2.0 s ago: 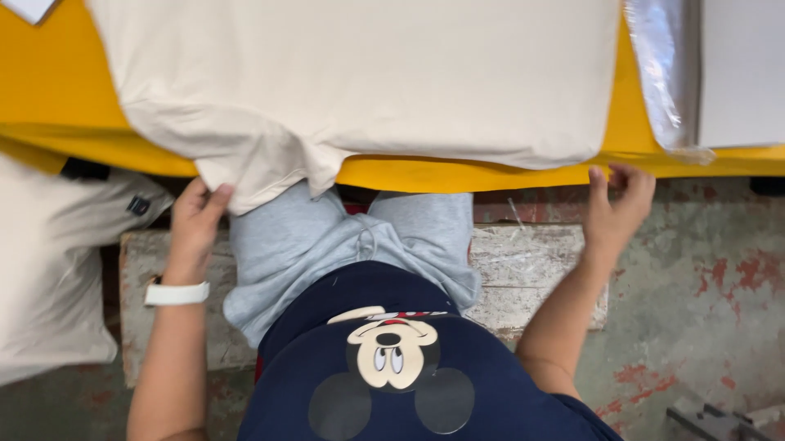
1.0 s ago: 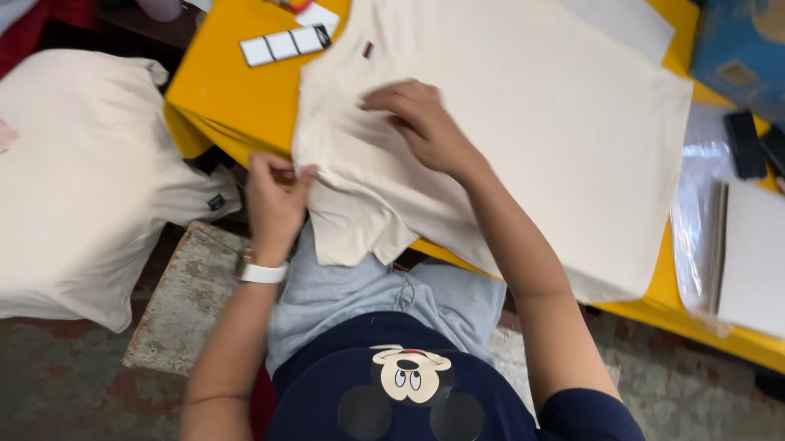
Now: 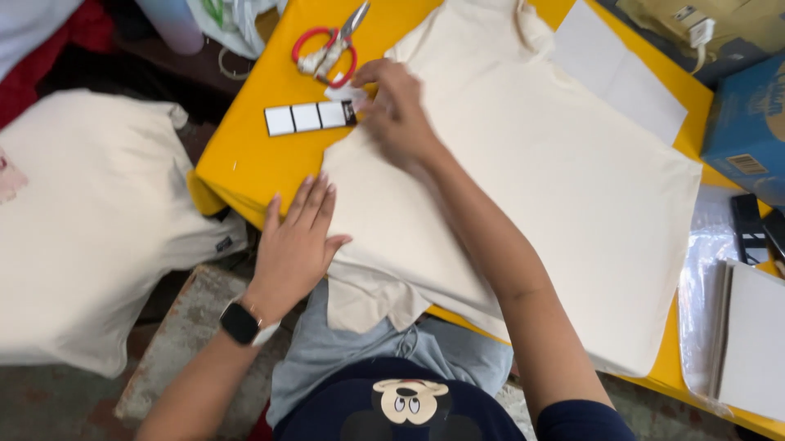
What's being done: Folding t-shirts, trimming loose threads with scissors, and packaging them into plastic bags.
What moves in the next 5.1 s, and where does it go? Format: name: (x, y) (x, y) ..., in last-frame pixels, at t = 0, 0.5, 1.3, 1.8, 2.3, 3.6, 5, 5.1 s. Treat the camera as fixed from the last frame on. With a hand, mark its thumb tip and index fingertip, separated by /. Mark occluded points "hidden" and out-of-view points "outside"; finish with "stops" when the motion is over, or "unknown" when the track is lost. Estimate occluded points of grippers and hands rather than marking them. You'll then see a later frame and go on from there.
cream t-shirt: (509, 190) (492, 182) (489, 178) (488, 172) (484, 169) (493, 170) (494, 167) (497, 173)
red-handled scissors: (329, 55) (329, 55) (329, 55) (329, 55) (329, 55) (310, 39) outside (330, 4)
left hand: (350, 238)/(334, 187) (410, 40)/(402, 25) (392, 43)/(416, 29) (381, 12)/(370, 15) (390, 39)/(372, 21) (300, 45)/(288, 30) (332, 3)/outside (319, 16)/(306, 35)
right hand: (364, 105)/(356, 86) (439, 12)/(441, 1) outside outside (413, 43)/(404, 6) (386, 34)/(384, 34) (393, 34)/(374, 23) (395, 34)/(384, 31)

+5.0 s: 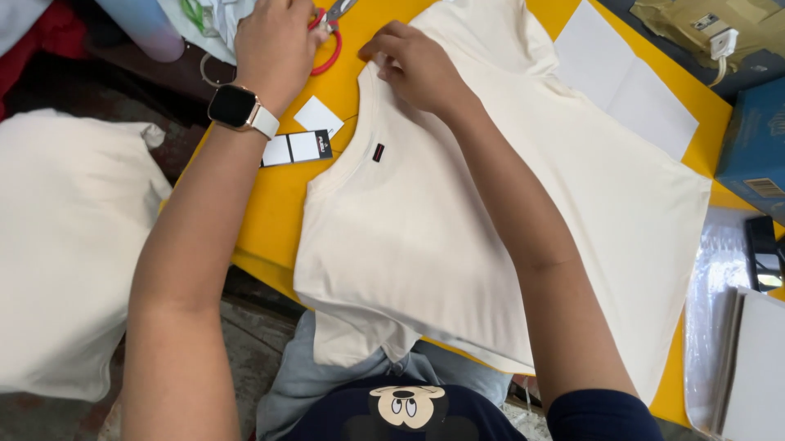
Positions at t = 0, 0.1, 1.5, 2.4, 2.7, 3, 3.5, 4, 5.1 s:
cream t-shirt: (497, 208) (500, 213) (512, 237) (512, 237) (512, 237) (501, 223) (498, 220) (501, 219) (514, 225)
red-handled scissors: (325, 25) (317, 36) hidden (312, 35) stops
grey cardboard sheet: (758, 361) (758, 361) outside (509, 279) (453, 229) (439, 225) (439, 225) (439, 225) (413, 175)
left hand: (319, 35)/(306, 16) (304, 56)/(289, 78) (532, 433)/(547, 420) (438, 328)/(433, 291) (356, 170)/(355, 161) (389, 63)/(375, 42) (372, 28)/(353, 29) (369, 65)/(359, 47) (343, 162)/(343, 130)
right hand: (388, 69)/(366, 58) (390, 68)/(378, 66) (750, 412)/(740, 413) (543, 237)/(552, 209) (478, 181)/(483, 153) (428, 63)/(410, 40) (419, 58)/(408, 24) (421, 64)/(408, 30) (441, 133)/(450, 114)

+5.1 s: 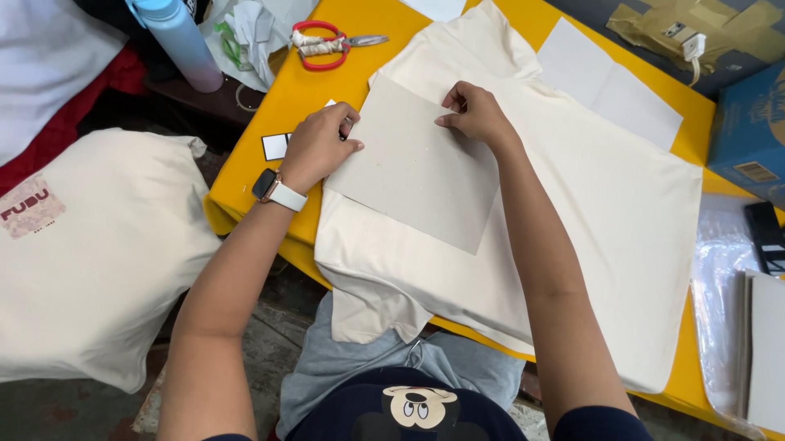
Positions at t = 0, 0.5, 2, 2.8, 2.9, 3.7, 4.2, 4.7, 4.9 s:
cream t-shirt: (509, 196) (509, 196) (507, 201) (523, 185) (524, 185) (500, 195) (498, 178) stops
grey cardboard sheet: (417, 163) (416, 158) (460, 136) stops
left hand: (354, 146)/(354, 119) (362, 137)/(346, 136) (353, 331)/(363, 298) (423, 91)/(404, 101) (420, 100)/(402, 112) (414, 104)/(394, 108) (410, 104)/(388, 108) stops
right hand: (440, 125)/(446, 108) (390, 217)/(376, 169) (398, 207)/(380, 166) (417, 179)/(399, 148) (418, 185)/(404, 151) (569, 359)/(575, 360) (680, 286)/(678, 280) (686, 284)/(706, 270) (684, 288)/(689, 264)

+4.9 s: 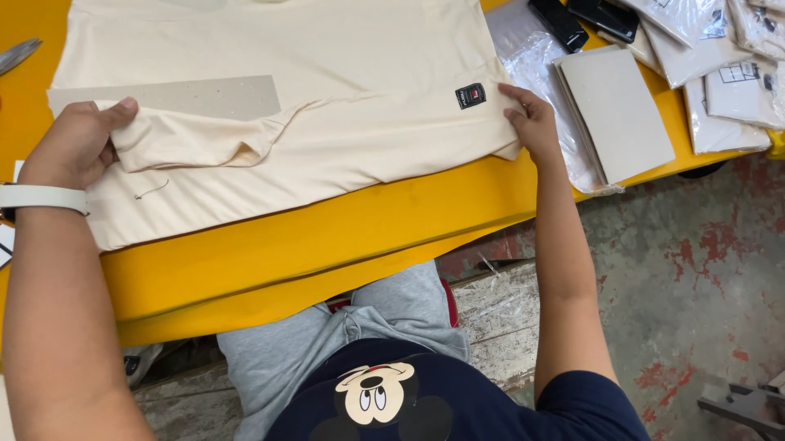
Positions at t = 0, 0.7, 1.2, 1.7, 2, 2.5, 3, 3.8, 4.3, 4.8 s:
left hand: (133, 98)/(115, 117) (141, 99)/(122, 117) (136, 97)/(126, 110) (135, 96)/(114, 117) (136, 99)/(119, 112) (142, 104)/(126, 123) (148, 106)/(140, 121) (148, 120)/(137, 129) outside (166, 156)/(132, 108)
right hand: (509, 112)/(500, 89) (518, 213)/(510, 210) (539, 146)/(547, 129) (490, 73)/(498, 77) (413, 185)/(413, 148) (441, 156)/(454, 141) (155, 207)/(145, 203) (187, 140)/(184, 162) (178, 172)/(122, 176) (167, 177)/(148, 169)

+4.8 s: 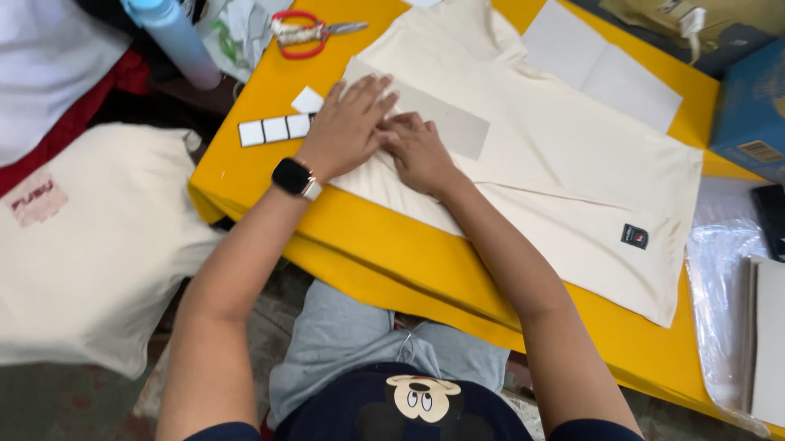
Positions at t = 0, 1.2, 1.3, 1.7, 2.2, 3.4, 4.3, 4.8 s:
cream t-shirt: (509, 159) (492, 175) (495, 175) (497, 183) (468, 176) (488, 179) (498, 187) (498, 199)
left hand: (396, 133)/(399, 91) (344, 66)/(358, 61) (361, 32)/(343, 43) (419, 124)/(418, 89) (422, 142)/(415, 97) (385, 127)/(399, 124) (389, 135)/(385, 116) (368, 61)/(352, 61)
right hand: (383, 146)/(373, 134) (356, 223)/(371, 213) (355, 228)/(371, 213) (354, 238)/(374, 220) (622, 153)/(603, 131) (463, 211)/(457, 204) (397, 133)/(390, 112) (384, 147)/(380, 116)

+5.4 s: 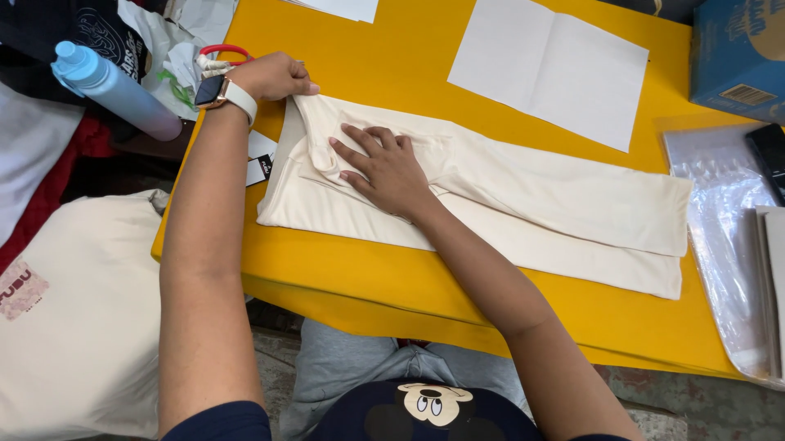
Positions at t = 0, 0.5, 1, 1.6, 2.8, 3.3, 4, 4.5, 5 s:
cream t-shirt: (478, 196) (481, 198) (478, 198) (480, 196) (446, 187) (447, 189) (434, 188) (439, 190) (432, 183)
left hand: (315, 87)/(301, 95) (308, 89)/(311, 90) (307, 99)/(296, 96) (293, 96)/(280, 75) (355, 173)/(339, 133) (452, 202)/(478, 182) (382, 156)/(361, 118) (382, 153)/(359, 116) (370, 177)/(354, 134)
right hand: (341, 174)/(331, 142) (338, 176)/(329, 143) (339, 180)/(327, 147) (321, 182)/(302, 164) (543, 210)/(550, 174) (652, 243)/(646, 226) (663, 165)/(668, 166) (729, 308)/(715, 296) (627, 162)/(632, 148)

